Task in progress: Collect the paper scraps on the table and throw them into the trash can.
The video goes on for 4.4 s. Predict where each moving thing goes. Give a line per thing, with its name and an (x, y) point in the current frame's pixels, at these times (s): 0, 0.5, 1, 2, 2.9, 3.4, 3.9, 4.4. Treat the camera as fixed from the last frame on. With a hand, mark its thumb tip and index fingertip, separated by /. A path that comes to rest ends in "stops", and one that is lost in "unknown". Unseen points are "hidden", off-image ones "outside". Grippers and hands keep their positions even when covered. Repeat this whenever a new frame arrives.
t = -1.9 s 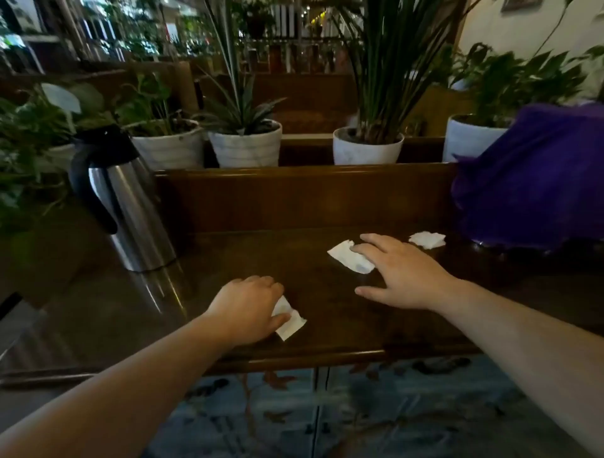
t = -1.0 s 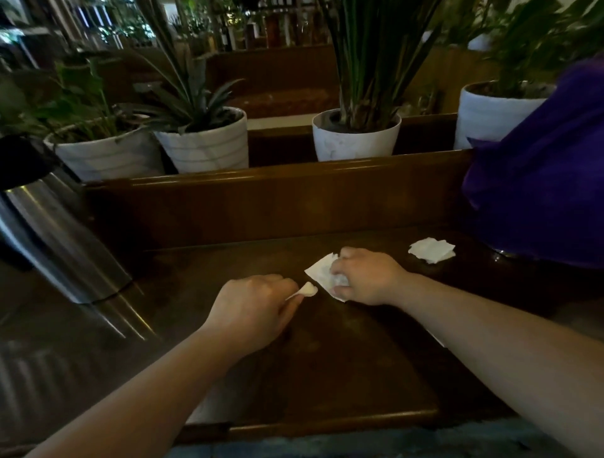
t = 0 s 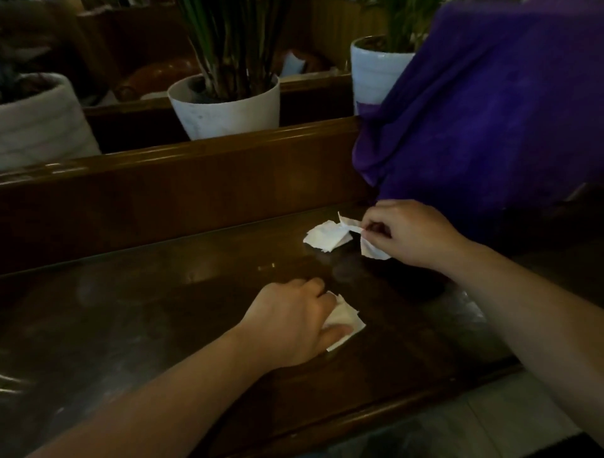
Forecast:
white paper scrap: (368, 241) (323, 222) (331, 242) (398, 383) outside outside outside hidden
white paper scrap: (343, 320) (298, 272) (271, 277) (292, 365) outside outside outside outside
crumpled white paper scrap: (327, 236) (327, 236) (314, 234) (388, 347) hidden hidden hidden hidden
left hand: (353, 325)/(341, 297) (303, 269)/(296, 265) (276, 271)/(269, 272) (298, 364)/(290, 352) outside outside outside outside
right hand: (361, 233)/(360, 233) (326, 221)/(325, 223) (323, 246)/(319, 239) (397, 367)/(402, 369) outside outside outside outside

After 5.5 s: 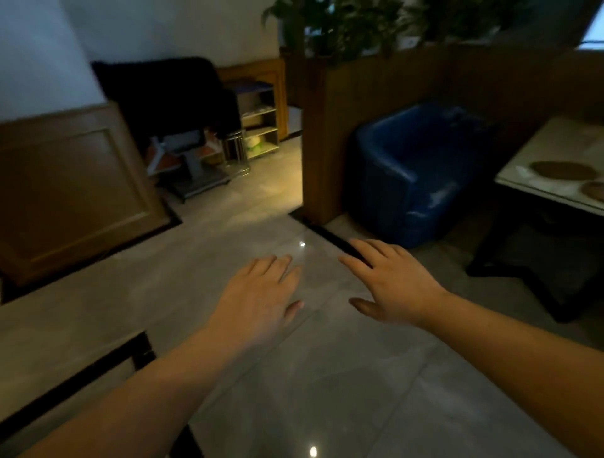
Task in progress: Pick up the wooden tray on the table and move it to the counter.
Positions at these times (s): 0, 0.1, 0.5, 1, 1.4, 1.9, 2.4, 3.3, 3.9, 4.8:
wooden tray with dark stripe: (595, 191) (595, 191) (595, 191) (595, 191) (595, 191) (595, 191) (595, 191) outside (570, 165) (562, 171)
left hand: (304, 304)/(299, 267) (369, 283)/(366, 245) (588, 239)/(585, 205) outside outside outside outside (591, 177)/(586, 176) (542, 163)/(535, 162) (539, 167)/(525, 169)
right hand: (349, 302)/(340, 252) (409, 289)/(404, 238) outside outside outside outside outside outside (602, 166)/(603, 166) (588, 168)/(592, 170)

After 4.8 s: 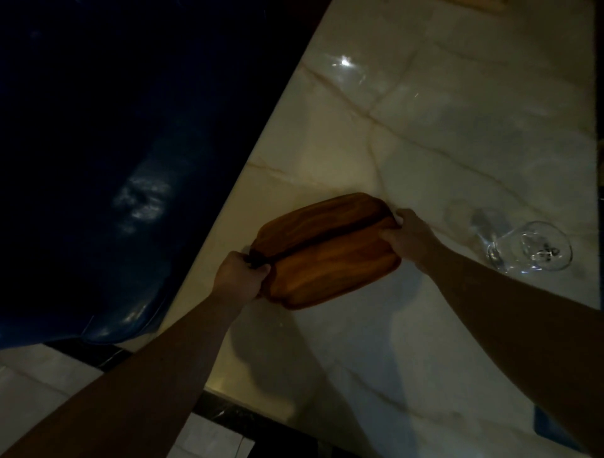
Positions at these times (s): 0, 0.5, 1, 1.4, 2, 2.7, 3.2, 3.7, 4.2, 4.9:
wooden tray with dark stripe: (326, 249) (325, 250) outside hidden hidden hidden hidden hidden hidden hidden
left hand: (270, 262)/(248, 257) (230, 255)/(223, 248) outside unknown
right hand: (379, 230)/(393, 215) (404, 219)/(398, 218) (284, 333)/(273, 363) unknown

